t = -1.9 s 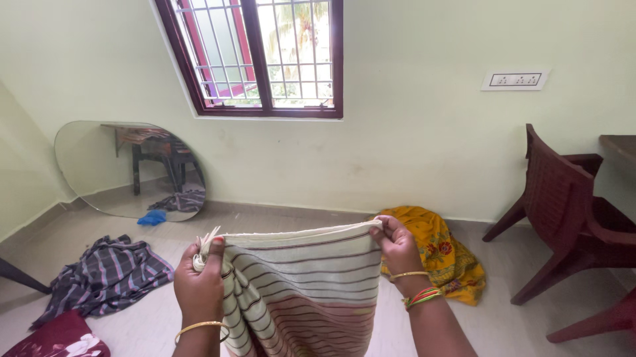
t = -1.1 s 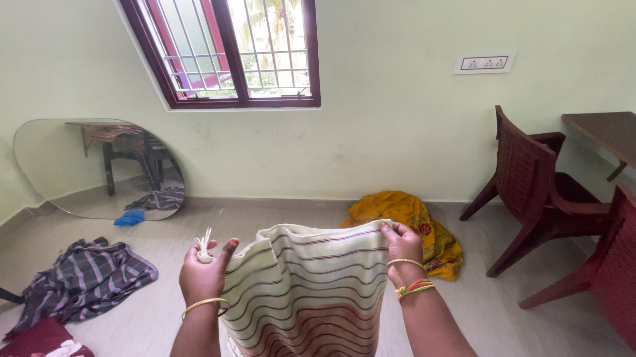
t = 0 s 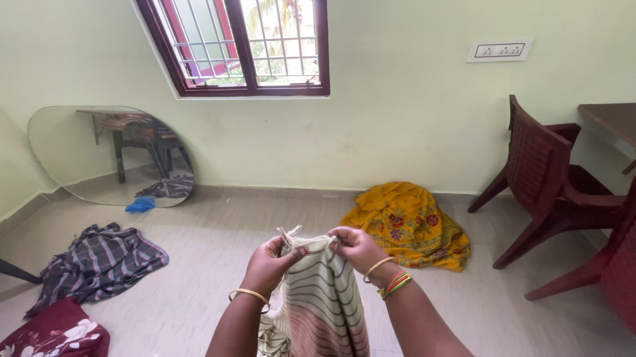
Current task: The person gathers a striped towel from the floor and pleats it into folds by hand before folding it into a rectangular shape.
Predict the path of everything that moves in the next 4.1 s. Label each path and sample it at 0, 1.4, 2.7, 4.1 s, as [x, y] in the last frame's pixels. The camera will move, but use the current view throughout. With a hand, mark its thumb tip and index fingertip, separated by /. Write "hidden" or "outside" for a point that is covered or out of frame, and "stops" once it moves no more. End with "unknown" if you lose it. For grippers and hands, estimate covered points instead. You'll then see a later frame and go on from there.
cream striped fringed towel: [318, 299] [316, 320] [272, 314] [263, 331]
left hand: [303, 249]/[299, 242] [294, 253]/[295, 248] [237, 276]/[249, 272] [238, 314]/[241, 287]
right hand: [330, 245]/[325, 237] [306, 252]/[304, 249] [294, 219]/[288, 217] [297, 265]/[295, 249]

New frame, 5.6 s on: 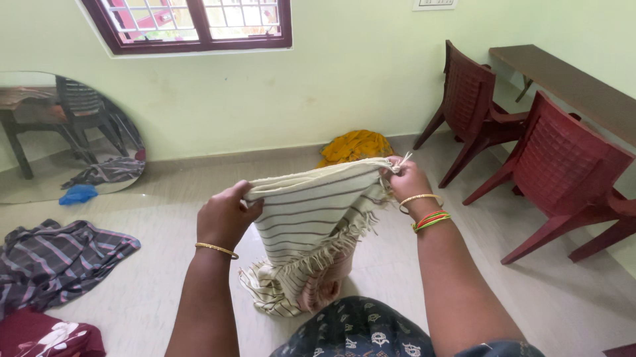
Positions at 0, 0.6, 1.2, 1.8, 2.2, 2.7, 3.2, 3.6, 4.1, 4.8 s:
cream striped fringed towel: [308, 236] [302, 218] [290, 119] [303, 100] [309, 104] [314, 119] [306, 136] [301, 162] [319, 174] [314, 182]
left hand: [263, 201]/[252, 188] [238, 150]/[237, 141] [204, 27]/[196, 12] outside outside outside [222, 24]/[218, 24] [283, 72]/[272, 55] [291, 137]/[286, 138] [274, 143]/[275, 140]
right hand: [380, 169]/[380, 164] [370, 140]/[365, 139] outside/[357, 1] outside outside outside [356, 19]/[366, 20] [327, 41]/[325, 46] [337, 45]/[331, 49] [340, 44]/[334, 48]

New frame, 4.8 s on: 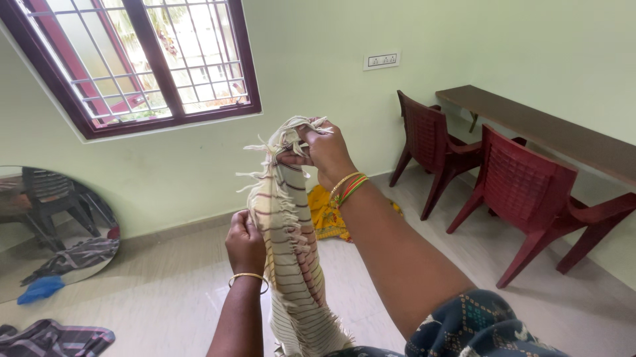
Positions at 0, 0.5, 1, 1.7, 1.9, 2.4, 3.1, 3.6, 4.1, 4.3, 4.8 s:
cream striped fringed towel: [295, 253] [298, 255] [296, 241] [300, 248] [300, 249] [299, 251] [298, 244] [290, 237] [318, 248] [310, 257] [291, 283]
left hand: [250, 217]/[251, 214] [270, 245]/[268, 240] [303, 255]/[287, 250] [273, 269]/[273, 259] [288, 267]/[287, 260] [281, 258]/[276, 254] [277, 267]/[279, 264] [285, 253]/[274, 249] [276, 244]/[279, 248] [273, 220]/[284, 216] [251, 200]/[258, 193]
right hand: [301, 123]/[296, 126] [312, 118]/[308, 120] [294, 123]/[289, 121] [306, 112]/[301, 109] [295, 115]/[290, 113] [305, 108]/[299, 105] [314, 104]/[307, 100] [296, 99]/[290, 95] [359, 123]/[355, 121] [339, 164]/[337, 160] [306, 250]/[298, 242]

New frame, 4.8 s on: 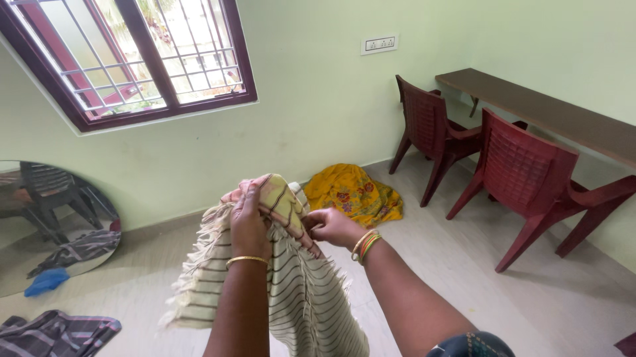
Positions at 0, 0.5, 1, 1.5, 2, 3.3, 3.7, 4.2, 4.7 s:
cream striped fringed towel: [293, 268] [289, 257] [278, 257] [278, 272] [294, 265] [277, 286] [284, 290] [279, 288] [276, 287]
left hand: [250, 185]/[258, 178] [234, 186]/[245, 178] [222, 193]/[228, 188] [226, 191]/[231, 192] [217, 192]/[229, 190] [244, 203]/[234, 198] [243, 203]/[235, 200] [248, 209]/[242, 198] [251, 209]/[245, 196]
right hand: [308, 235]/[300, 227] [309, 236]/[298, 216] [301, 220]/[300, 212] [311, 207]/[311, 208] [335, 178]/[334, 180] [275, 224]/[275, 220] [276, 223]/[269, 214] [266, 249]/[269, 233] [266, 249]/[275, 233]

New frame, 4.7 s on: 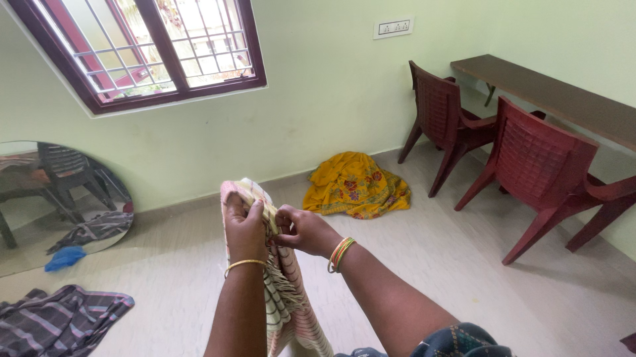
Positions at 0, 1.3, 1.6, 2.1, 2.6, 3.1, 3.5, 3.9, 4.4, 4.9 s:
cream striped fringed towel: [283, 278] [286, 269] [292, 274] [287, 286] [291, 280] [281, 275] [297, 291] [300, 286] [308, 272] [309, 262]
left hand: [258, 200]/[251, 187] [268, 202]/[262, 188] [273, 209]/[261, 195] [274, 208]/[267, 202] [274, 204]/[266, 197] [250, 193]/[249, 197] [261, 226]/[271, 244] [264, 259]/[268, 268] [274, 255]/[277, 260] [237, 242]/[253, 259]
right hand: [273, 240]/[282, 224] [288, 234]/[289, 227] [303, 215]/[310, 214] [275, 248]/[284, 221] [300, 233]/[295, 231] [291, 252]/[290, 257] [299, 232]/[289, 237] [303, 213]/[289, 223] [321, 191]/[310, 200] [339, 182]/[328, 190]

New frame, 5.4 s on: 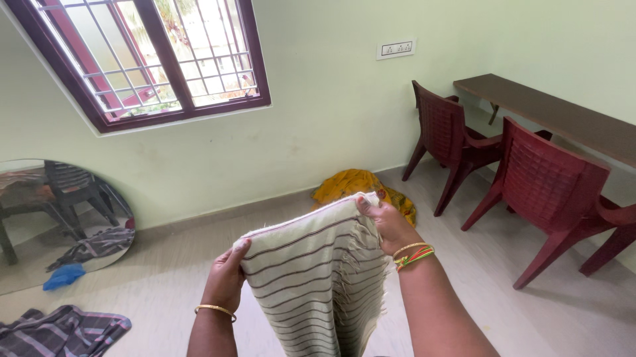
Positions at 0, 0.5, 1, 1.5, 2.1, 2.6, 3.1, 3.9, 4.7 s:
cream striped fringed towel: [318, 278] [314, 275] [307, 265] [296, 272] [291, 264] [282, 279] [282, 287] [291, 279] [278, 299]
left hand: [243, 241]/[257, 241] [250, 271]/[264, 269] [244, 261]/[261, 257] [221, 242]/[241, 236] [229, 230]/[232, 221] [237, 229]/[241, 222] [235, 235]/[241, 227] [227, 229]/[225, 220] [218, 237]/[215, 230]
right hand: [360, 195]/[348, 200] [348, 192]/[332, 202] [352, 191]/[347, 197] [352, 204]/[343, 212] [351, 208]/[351, 200] [322, 231]/[323, 233] [311, 251]/[313, 247] [343, 189]/[337, 185] [317, 226]/[299, 230]

